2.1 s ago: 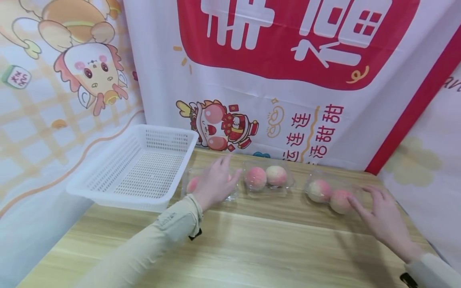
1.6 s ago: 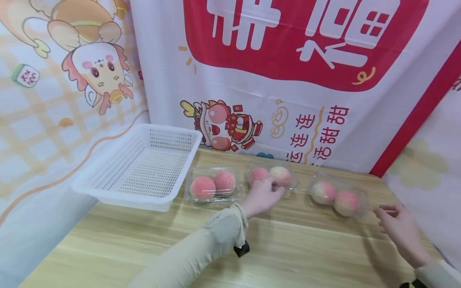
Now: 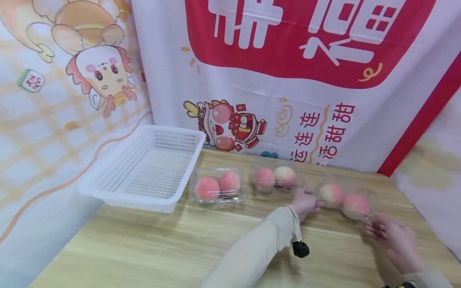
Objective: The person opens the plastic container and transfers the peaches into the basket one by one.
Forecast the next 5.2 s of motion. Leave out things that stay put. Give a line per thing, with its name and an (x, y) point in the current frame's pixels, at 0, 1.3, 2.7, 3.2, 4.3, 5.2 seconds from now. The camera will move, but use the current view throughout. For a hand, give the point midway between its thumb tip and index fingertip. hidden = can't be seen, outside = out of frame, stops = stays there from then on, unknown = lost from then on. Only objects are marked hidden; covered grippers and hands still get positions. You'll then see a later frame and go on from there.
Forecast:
clear plastic clamshell container: (346, 202) (346, 205) (295, 219) (279, 221) stops
pink and cream peach: (331, 195) (330, 198) (279, 213) (263, 217) stops
pink and cream peach: (356, 206) (357, 205) (306, 217) (290, 221) stops
left hand: (314, 196) (318, 201) (262, 219) (247, 222) stops
right hand: (366, 216) (376, 217) (324, 230) (306, 231) (304, 235) (304, 235)

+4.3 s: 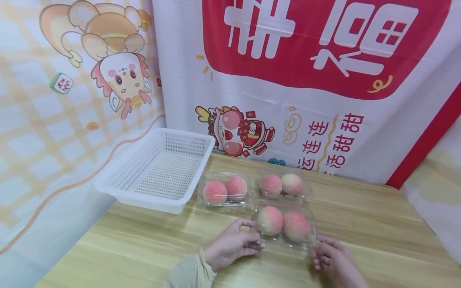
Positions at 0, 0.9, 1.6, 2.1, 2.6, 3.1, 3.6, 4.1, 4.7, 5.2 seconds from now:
pink and cream peach: (270, 221) (272, 220) (272, 220) (275, 230) stops
left hand: (254, 230) (254, 229) (254, 227) (249, 214) (275, 228) (277, 233) (278, 232) (279, 232) (274, 231) (273, 229)
right hand: (311, 241) (311, 242) (310, 240) (308, 249) (299, 255) (293, 252) (291, 248) stops

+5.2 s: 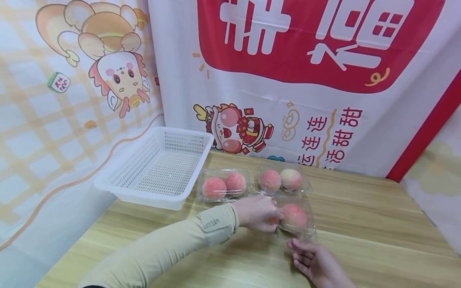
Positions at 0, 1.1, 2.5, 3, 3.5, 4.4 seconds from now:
left hand: (271, 223) (271, 223) (275, 216) (275, 214) (276, 210) (279, 198)
right hand: (289, 241) (288, 243) (296, 236) (300, 236) (301, 234) (304, 235)

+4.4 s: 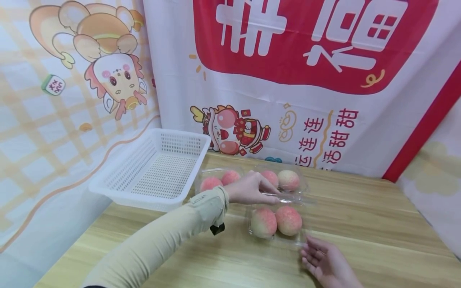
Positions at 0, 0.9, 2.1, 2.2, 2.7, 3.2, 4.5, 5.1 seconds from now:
left hand: (276, 199) (266, 165) (265, 209) (266, 211) (269, 215) (270, 218) (271, 222) (273, 216)

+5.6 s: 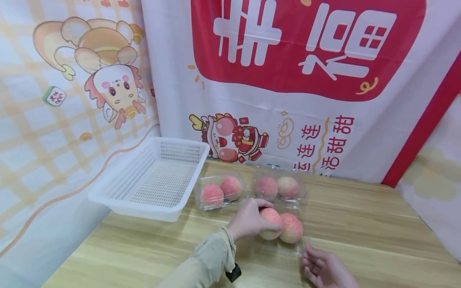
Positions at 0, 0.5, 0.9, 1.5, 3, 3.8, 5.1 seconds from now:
pink and cream peach: (269, 224) (270, 220) (273, 219) (275, 215) (213, 137) (167, 169) (169, 202)
left hand: (274, 216) (273, 210) (274, 209) (274, 203) (209, 128) (170, 162) (173, 187)

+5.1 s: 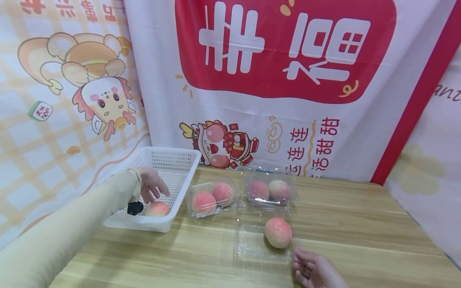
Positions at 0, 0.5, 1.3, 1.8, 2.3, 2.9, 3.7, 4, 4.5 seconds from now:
left hand: (164, 194) (187, 163) (260, 205) (273, 219) (272, 224) (273, 227) (275, 233) stops

